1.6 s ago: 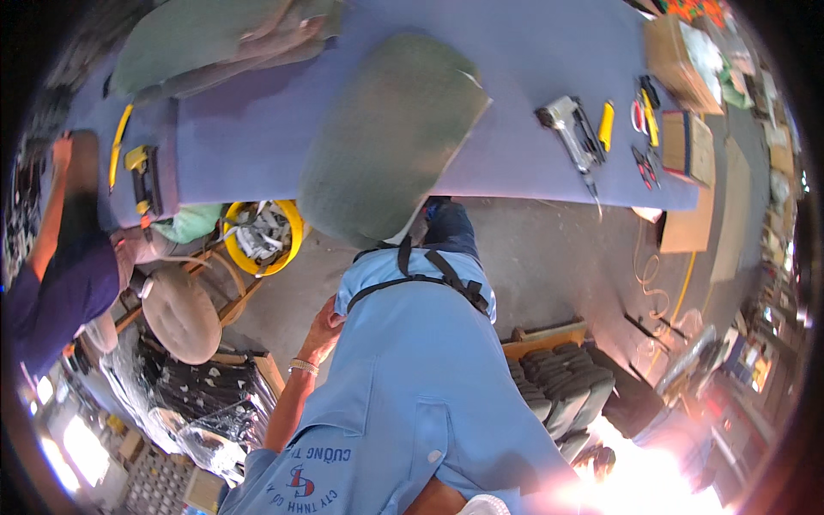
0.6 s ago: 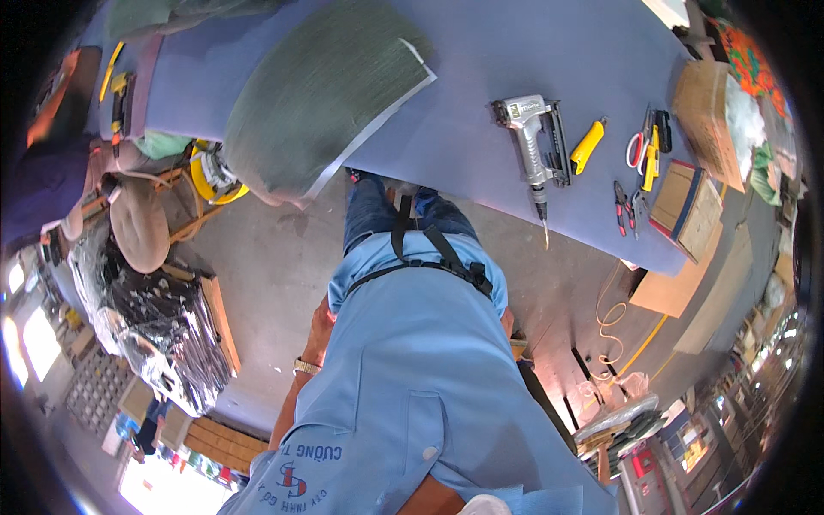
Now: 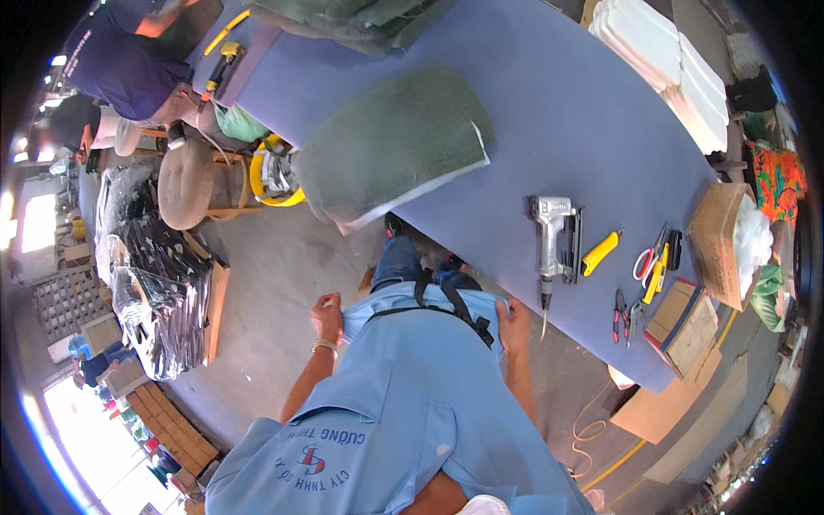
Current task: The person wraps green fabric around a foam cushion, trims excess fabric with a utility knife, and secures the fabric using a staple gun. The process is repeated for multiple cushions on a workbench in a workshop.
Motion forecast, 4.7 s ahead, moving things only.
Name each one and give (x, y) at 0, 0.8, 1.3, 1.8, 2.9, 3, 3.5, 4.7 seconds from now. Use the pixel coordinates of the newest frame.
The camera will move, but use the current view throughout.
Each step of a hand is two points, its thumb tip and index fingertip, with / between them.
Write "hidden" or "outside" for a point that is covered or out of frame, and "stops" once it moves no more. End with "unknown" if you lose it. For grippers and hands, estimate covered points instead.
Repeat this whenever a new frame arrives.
green fabric-covered foam cushion: (391, 145) (393, 151) (431, 118) (521, 171) (518, 186) (523, 182) (532, 186) (437, 167)
left hand: (337, 290)/(338, 294) (313, 179)/(329, 191) (381, 147)/(398, 132) (422, 179)/(446, 184) (448, 241)/(440, 195) (440, 231)/(435, 188) (427, 226)/(423, 182) (564, 41)/(532, 81)
right hand: (496, 304)/(501, 316) (534, 240)/(526, 245) (528, 157)/(499, 185) (486, 152)/(480, 195) (466, 211)/(467, 247) (456, 198)/(458, 220) (616, 176)/(620, 182) (490, 160)/(499, 154)

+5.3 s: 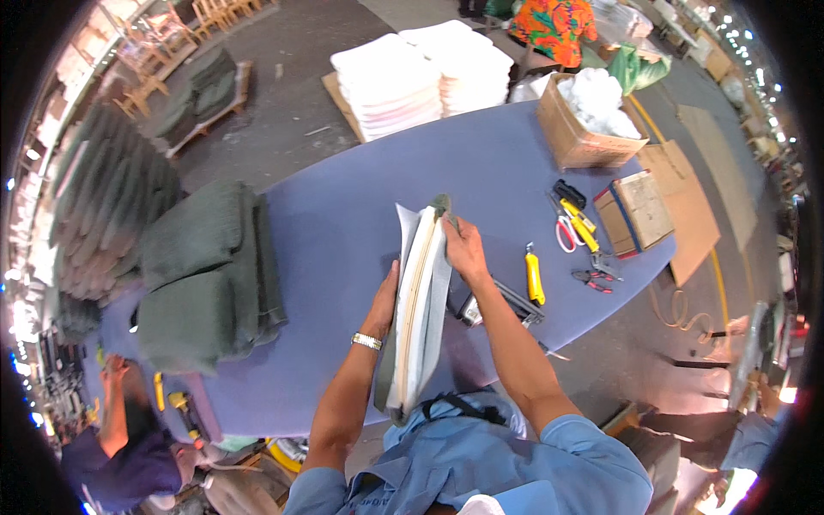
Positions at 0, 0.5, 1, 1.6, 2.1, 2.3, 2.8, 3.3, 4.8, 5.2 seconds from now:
green fabric-covered foam cushion: (416, 309) (428, 304) (436, 277) (429, 270) (407, 267) (406, 265) (413, 260) (413, 255) (405, 254) (406, 252)
silver pneumatic staple gun: (507, 305) (507, 305) (507, 305) (507, 305) (507, 305) (507, 305) (521, 315) (486, 212) (468, 212) (465, 197)
left hand: (395, 261)/(410, 259) (424, 205)/(425, 176) (431, 201)/(432, 194) (421, 211)/(421, 212) (421, 198)/(426, 188) (420, 203)/(424, 187) (423, 208)/(423, 181) (428, 213)/(427, 184) stops
right hand: (443, 218)/(441, 227) (434, 208)/(438, 219) (443, 195)/(449, 210) (424, 227)/(433, 229) (413, 242)/(417, 239) (432, 247)/(433, 242) (497, 340)/(496, 296) (469, 223)/(463, 184) (448, 221)/(438, 187) (442, 224)/(436, 182)

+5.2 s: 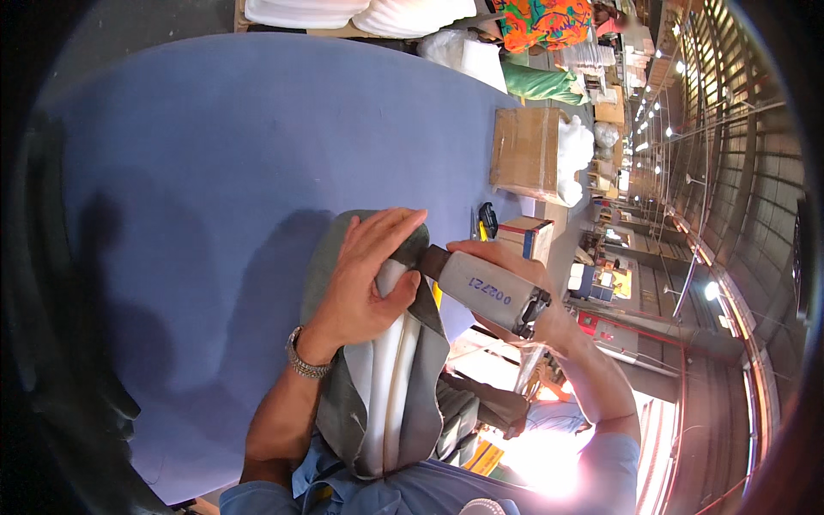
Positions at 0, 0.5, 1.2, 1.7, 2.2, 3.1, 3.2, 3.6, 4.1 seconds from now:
green fabric-covered foam cushion: (380, 350) (381, 351) (362, 358) (369, 365) (329, 356) (352, 434) (352, 430) (347, 436) (308, 436)
silver pneumatic staple gun: (487, 290) (479, 287) (462, 305) (395, 343) (394, 327) (401, 326) (403, 324) (406, 339) (544, 489)
left hand: (412, 276)/(423, 216) (429, 184)/(417, 222) (397, 180)/(395, 214) (389, 400)/(319, 357) (329, 403)/(289, 376) (348, 479)/(328, 457) (351, 477)/(330, 455) (336, 485)/(321, 471) (320, 456)/(320, 447)
right hand: (465, 341)/(457, 246) (458, 301)/(452, 240) (441, 307)/(445, 255) (366, 340)/(378, 308) (364, 328)/(379, 303) (370, 332)/(384, 308) (371, 332)/(384, 308) (392, 335)/(392, 319) (540, 497)/(527, 500)

